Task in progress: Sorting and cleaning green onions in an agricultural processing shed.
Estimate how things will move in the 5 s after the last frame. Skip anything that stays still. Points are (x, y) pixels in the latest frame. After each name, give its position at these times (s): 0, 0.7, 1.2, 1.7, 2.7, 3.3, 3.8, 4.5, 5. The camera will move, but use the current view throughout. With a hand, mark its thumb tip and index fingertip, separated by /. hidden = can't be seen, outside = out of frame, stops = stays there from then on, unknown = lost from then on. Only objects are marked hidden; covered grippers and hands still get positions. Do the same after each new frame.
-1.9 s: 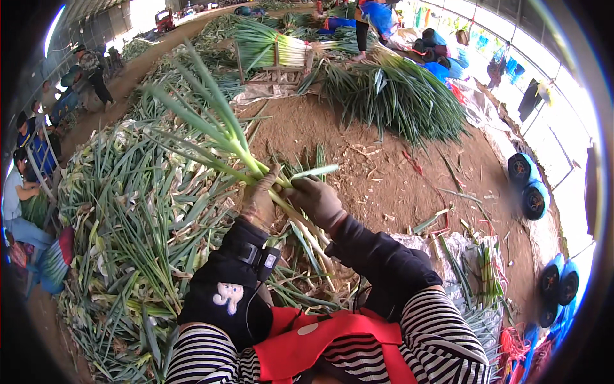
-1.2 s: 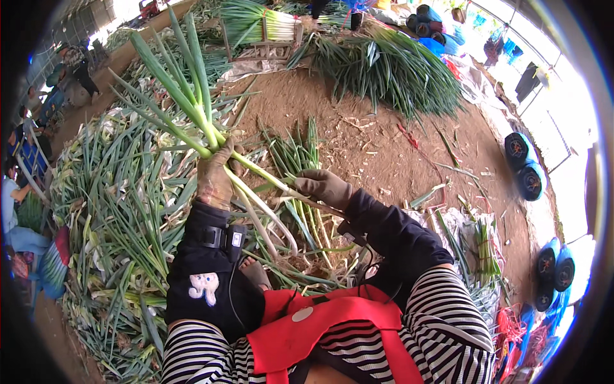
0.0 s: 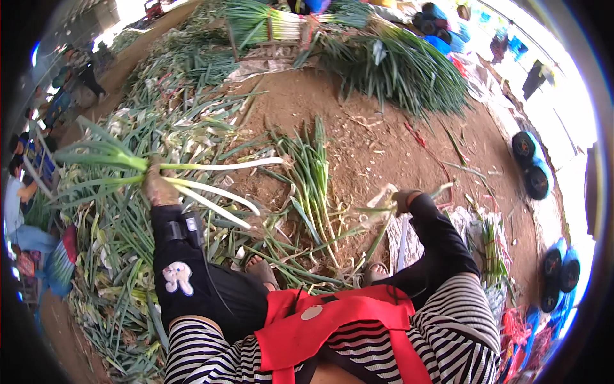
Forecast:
bunch of green onions: (156, 171) (202, 150) (225, 158) (325, 172) (480, 316) (481, 301) stops
thick green onion: hidden hidden hidden hidden hidden hidden (317, 191) (318, 194) (320, 152)
left hand: (156, 154)/(156, 156) (210, 134)/(214, 132) (230, 129)/(235, 129) (279, 125)/(279, 131) (353, 145)/(351, 146) (299, 155)/(310, 158) (269, 144)/(278, 148) (259, 166)/(268, 170) (290, 157)/(294, 159)
right hand: (390, 209)/(391, 199) (307, 200)/(300, 196) (294, 221)/(280, 217) (332, 230)/(323, 217) (433, 301)/(431, 301) (445, 271)/(444, 271) (398, 126)/(380, 120) (325, 236)/(331, 236) (340, 167)/(337, 172)

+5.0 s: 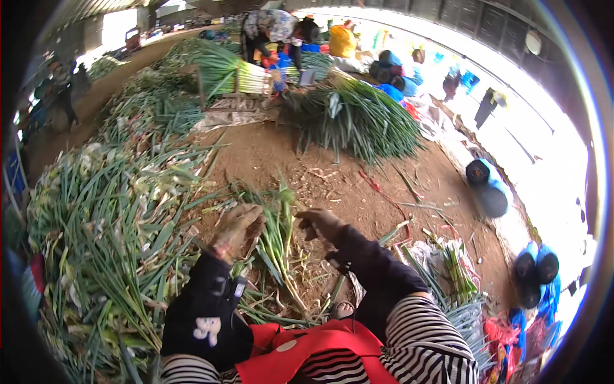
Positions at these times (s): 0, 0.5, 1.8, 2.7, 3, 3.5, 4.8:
thick green onion: (284, 204) (234, 195) (160, 208) (223, 199) (232, 204) (260, 202) (244, 205)
left hand: (258, 208)/(261, 210) (232, 183)/(244, 183) (152, 192)/(166, 178) (227, 192)/(226, 187) (248, 202)/(246, 198) (269, 225)/(267, 213) (258, 214)/(259, 210)
right hand: (302, 217)/(300, 221) (280, 269)/(280, 252) (335, 226)/(336, 226) (275, 227)/(268, 226) (268, 226)/(267, 219) (267, 219)/(268, 215) (281, 226)/(275, 221)

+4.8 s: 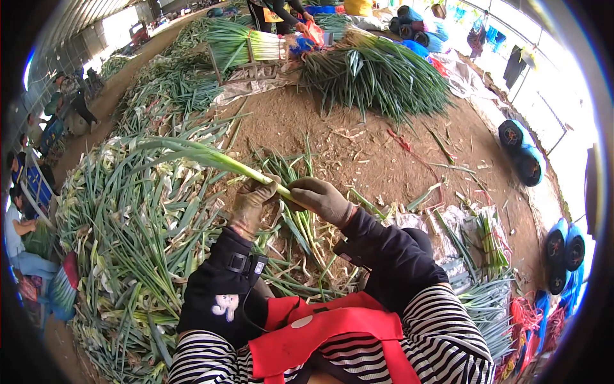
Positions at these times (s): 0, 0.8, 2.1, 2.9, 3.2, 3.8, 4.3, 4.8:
thick green onion: (251, 174) (257, 174) (216, 179) (194, 193) (169, 199) (169, 188) (174, 190) (184, 179)
left hand: (273, 181)/(275, 176) (277, 181)/(278, 178) (206, 162)/(218, 161) (183, 178)/(189, 177) (152, 180)/(157, 187) (169, 165)/(179, 163) (182, 170)/(191, 169) (201, 166)/(208, 169)
right hand: (297, 192)/(291, 187) (299, 194)/(288, 197) (291, 220)/(285, 231) (316, 239)/(314, 243) (360, 208)/(358, 196) (319, 255)/(327, 245) (324, 241)/(323, 238) (318, 246)/(320, 240)

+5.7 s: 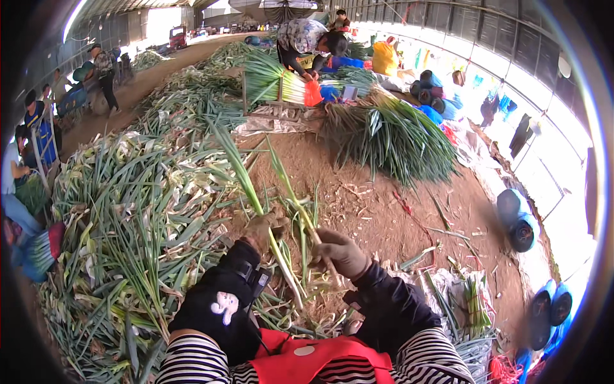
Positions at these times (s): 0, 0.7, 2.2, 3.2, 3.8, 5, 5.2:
thick green onion: (261, 213) (251, 201) (202, 198) (237, 206) (239, 207) (242, 207) (245, 208)
slender green onion: (299, 209) (274, 205) (231, 203) (266, 212) (266, 208) (266, 212) (268, 214)
left hand: (278, 215)/(283, 216) (268, 196)/(274, 197) (209, 182)/(216, 182) (263, 208)/(260, 199) (265, 206)/(261, 199) (268, 205)/(262, 206) (270, 206)/(263, 207)
right hand: (322, 248)/(310, 234) (305, 266)/(308, 251) (318, 258)/(314, 262) (305, 242)/(302, 234) (309, 238)/(313, 227) (308, 238)/(312, 231) (309, 235)/(311, 233)

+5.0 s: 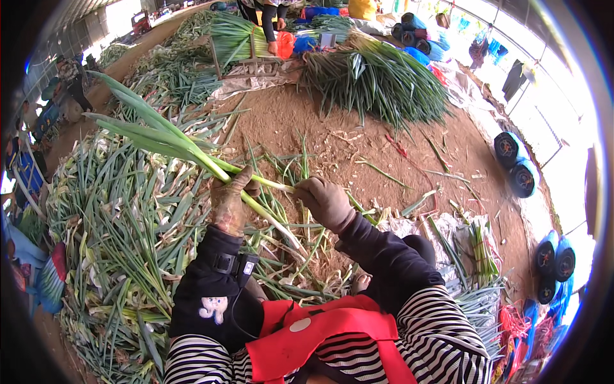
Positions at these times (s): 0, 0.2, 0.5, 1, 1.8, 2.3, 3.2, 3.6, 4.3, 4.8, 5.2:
thick green onion: (221, 175) (223, 175) (218, 175) (179, 179) (219, 176) (208, 177) (157, 186) (174, 183) (151, 197) (158, 193) (155, 194)
slender green onion: (248, 176) (250, 177) (244, 175) (208, 175) (243, 176) (234, 174) (189, 174) (202, 176) (159, 198) (167, 196) (164, 198)
thin green onion: hidden hidden hidden hidden hidden hidden (269, 200) (269, 200) (269, 200) (281, 211) (251, 217)
left hand: (248, 167)/(242, 170) (250, 168)/(243, 170) (241, 164)/(238, 164) (191, 160)/(193, 164) (241, 165)/(238, 170) (226, 163)/(228, 165) (160, 166)/(163, 166) (170, 162)/(178, 160) (153, 173)/(155, 167) (162, 173)/(164, 168) (162, 176)/(165, 171)
right hand: (297, 196)/(302, 187) (298, 192)/(301, 189) (316, 173)/(309, 180) (331, 180)/(329, 180) (290, 194)/(292, 184) (310, 183)/(306, 177) (324, 201)/(332, 171) (298, 210)/(299, 206) (319, 256)/(310, 246) (318, 259)/(324, 257) (277, 280)/(282, 280)

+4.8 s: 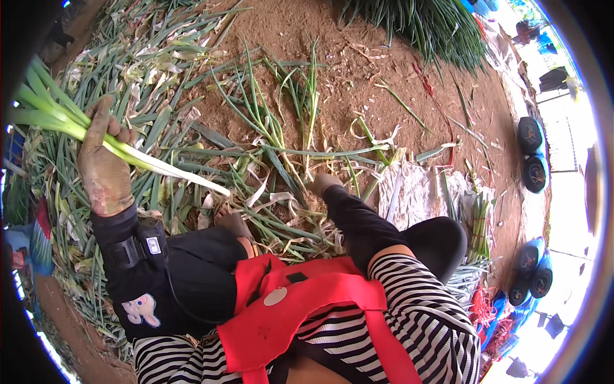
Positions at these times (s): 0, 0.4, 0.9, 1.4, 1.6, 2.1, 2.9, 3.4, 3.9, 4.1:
thick green onion: (101, 140) (96, 145) (98, 152) (110, 139) (117, 129) (234, 60) (177, 83) (219, 92) (150, 97) (191, 92)
slender green onion: (113, 141) (108, 147) (108, 152) (119, 141) (126, 135) (232, 51) (188, 88) (228, 97) (166, 100) (203, 98)
thin green onion: (275, 146) (230, 158) (220, 157) (220, 157) (220, 157) hidden hidden hidden hidden hidden
small yellowish green onion: (310, 120) (310, 120) (306, 119) (315, 84) (297, 98) (312, 0) (227, 85) (266, 99) (206, 86) (236, 93)
left hand: (102, 112)/(108, 102) (100, 117)/(107, 106) (103, 120)/(110, 111) (121, 110)/(124, 103) (144, 89)/(146, 88) (255, 50)/(250, 45) (203, 72)/(208, 62) (250, 84)/(251, 79) (167, 77)/(168, 75) (225, 84)/(229, 73)
right hand: (312, 189)/(319, 187) (264, 216)/(269, 214) (300, 170)/(311, 170) (319, 103)/(309, 105) (320, 89)/(319, 98) (361, 157)/(334, 123) (322, 161)/(297, 167) (313, 106)/(310, 112) (350, 102)/(354, 92) (283, 115)/(284, 96)

